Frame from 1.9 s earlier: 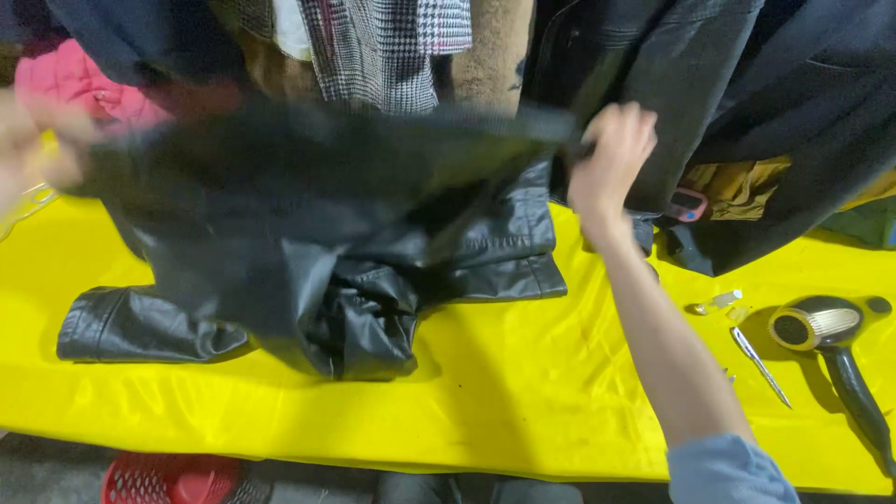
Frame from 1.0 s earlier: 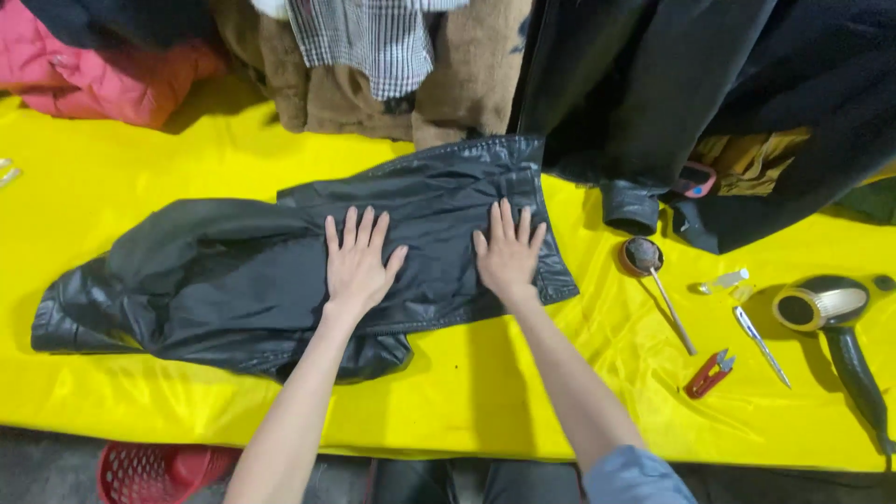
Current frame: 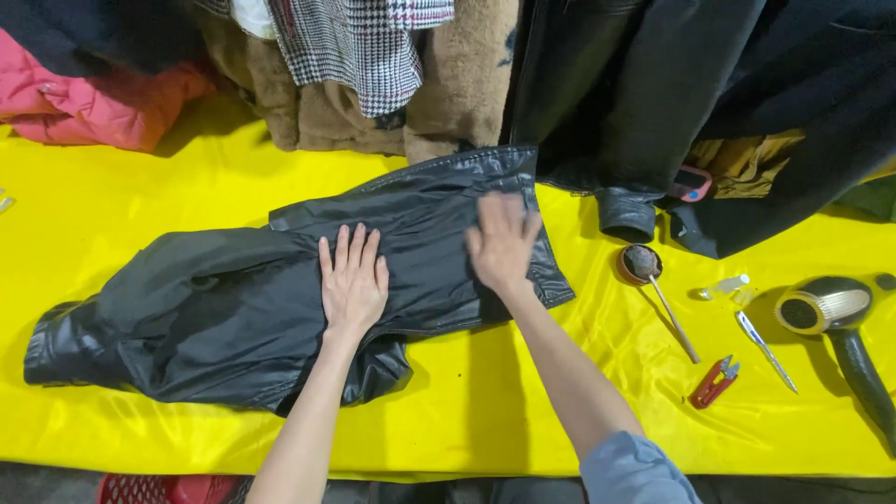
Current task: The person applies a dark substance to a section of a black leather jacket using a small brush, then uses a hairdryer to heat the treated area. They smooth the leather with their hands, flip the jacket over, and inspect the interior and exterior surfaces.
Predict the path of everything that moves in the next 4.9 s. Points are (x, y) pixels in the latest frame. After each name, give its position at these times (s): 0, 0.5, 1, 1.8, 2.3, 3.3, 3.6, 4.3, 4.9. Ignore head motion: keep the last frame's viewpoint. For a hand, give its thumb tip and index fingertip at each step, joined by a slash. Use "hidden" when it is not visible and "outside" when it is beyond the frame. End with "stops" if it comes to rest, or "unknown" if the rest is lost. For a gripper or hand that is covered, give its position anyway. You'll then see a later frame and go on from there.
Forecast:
black leather jacket: (308, 287) (305, 289) (322, 289) (338, 292) (343, 285) (365, 275) (338, 226) (368, 279) (336, 263)
left hand: (383, 254)/(376, 231) (402, 311)/(387, 265) (267, 395)/(245, 313) (126, 185)/(125, 181) (262, 167)/(257, 161) (323, 136)/(317, 134) unknown
right hand: (462, 237)/(471, 204) (492, 364)/(482, 328) (501, 316)/(501, 292) (695, 296)/(674, 291) (451, 337)/(457, 291) (452, 333)/(469, 290) (516, 270)/(549, 220) (518, 286)/(541, 272) (424, 303)/(430, 263)

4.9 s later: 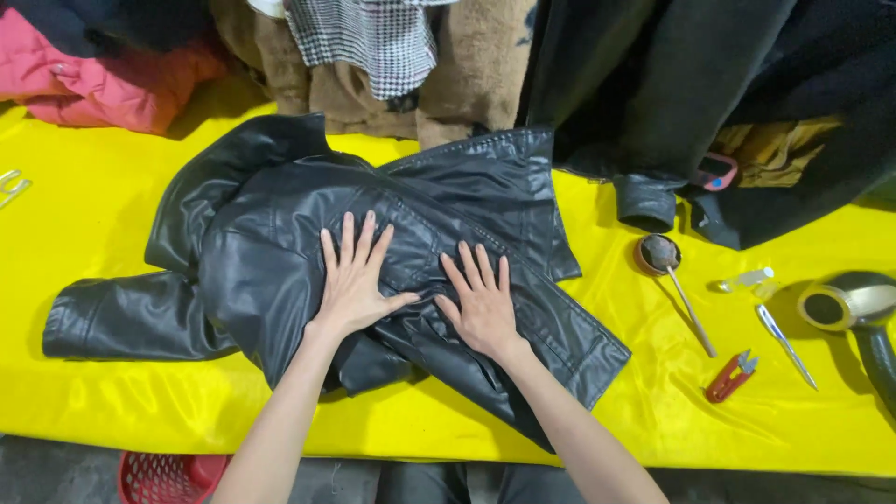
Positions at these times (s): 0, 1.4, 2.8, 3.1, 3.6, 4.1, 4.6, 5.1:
black leather jacket: (350, 259) (369, 280) (359, 284) (353, 281) (348, 274) (352, 272) (355, 276) (360, 263)
left hand: (420, 303)/(394, 233) (359, 302)/(385, 281) (382, 292)/(387, 279) (351, 257)/(361, 260) (447, 314)/(434, 295) (418, 274)/(415, 280) (395, 256)/(401, 255) (467, 313)/(441, 290)
right hand: (437, 301)/(444, 260) (531, 264)/(510, 264) (529, 300)/(514, 272) (530, 278)/(512, 247) (552, 267)/(534, 251) (547, 290)/(537, 296) (559, 294)/(545, 275) (635, 274)/(619, 268)

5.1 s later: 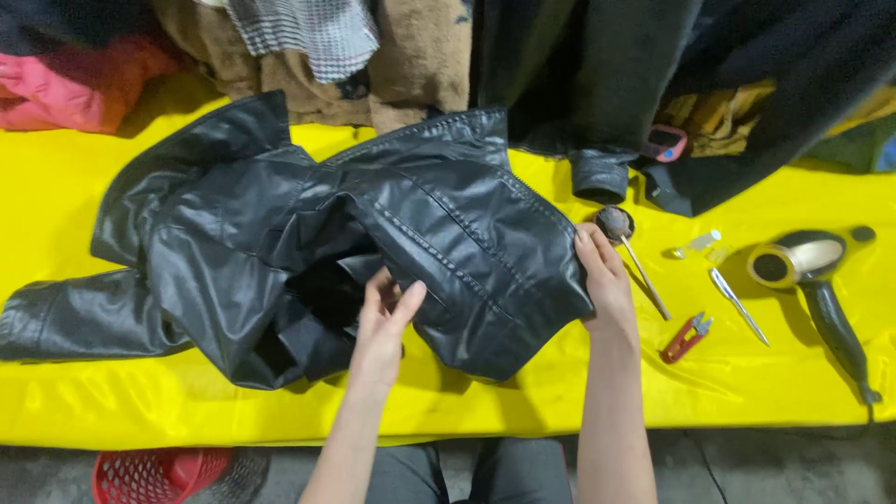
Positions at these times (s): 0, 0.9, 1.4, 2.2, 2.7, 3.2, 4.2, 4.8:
black leather jacket: (308, 238) (308, 235) (315, 236) (317, 244) (323, 244) (330, 251) stops
left hand: (418, 282)/(395, 263) (353, 261)/(364, 277) (352, 249)/(354, 250) (443, 275)/(406, 257) (319, 251)/(335, 248) (339, 296)/(325, 292) (342, 297)/(334, 303) (366, 347)/(373, 333)
right hand: (580, 234)/(566, 230) (574, 245)/(545, 235) (579, 264)/(533, 220) (553, 258)/(547, 252) (636, 271)/(628, 262) (620, 289)/(642, 270) (362, 303)/(358, 253) (383, 283)/(402, 244)

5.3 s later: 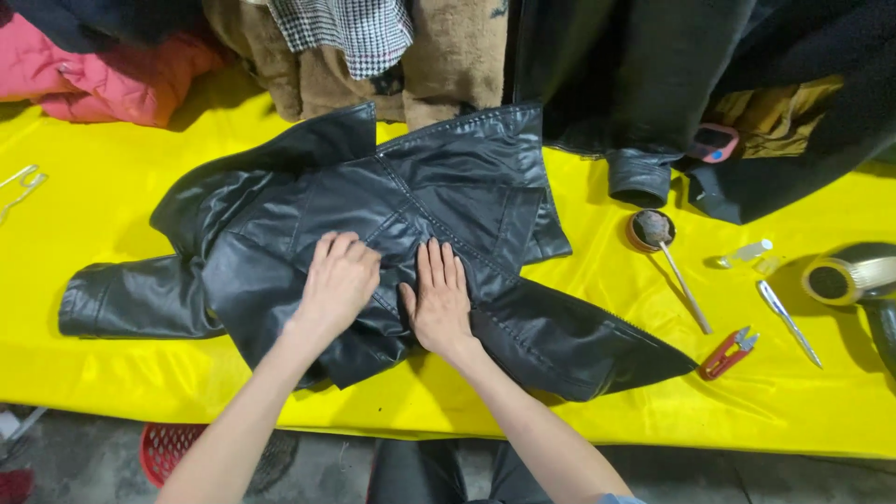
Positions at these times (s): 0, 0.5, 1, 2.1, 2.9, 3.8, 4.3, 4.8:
black leather jacket: (371, 245) (373, 250) (370, 253) (363, 257) (374, 246) (369, 253) (370, 252) (350, 253)
left hand: (376, 266)/(377, 256) (380, 239)/(382, 238) (378, 243)/(379, 237) (375, 242)/(375, 237) (379, 230)/(378, 234) (416, 275)/(419, 272) (300, 288)/(288, 282) (224, 274)/(202, 275)
right hand: (401, 283)/(421, 244) (403, 282)/(419, 244) (395, 295)/(376, 273) (396, 297)/(371, 266) (390, 300)/(379, 284) (412, 221)/(440, 212) (420, 220)/(445, 212) (408, 168)/(418, 159)

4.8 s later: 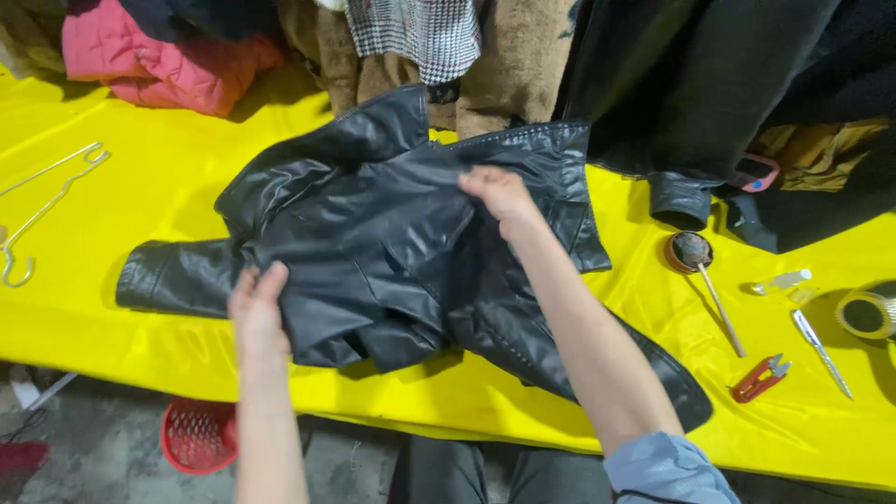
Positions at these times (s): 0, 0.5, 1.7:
black leather jacket: (399, 252) (426, 247) (426, 250)
left hand: (283, 261)/(258, 261) (396, 216)/(362, 201) (471, 227)/(498, 205)
right hand: (461, 176)/(469, 168) (573, 225)/(582, 228) (464, 289)/(479, 253)

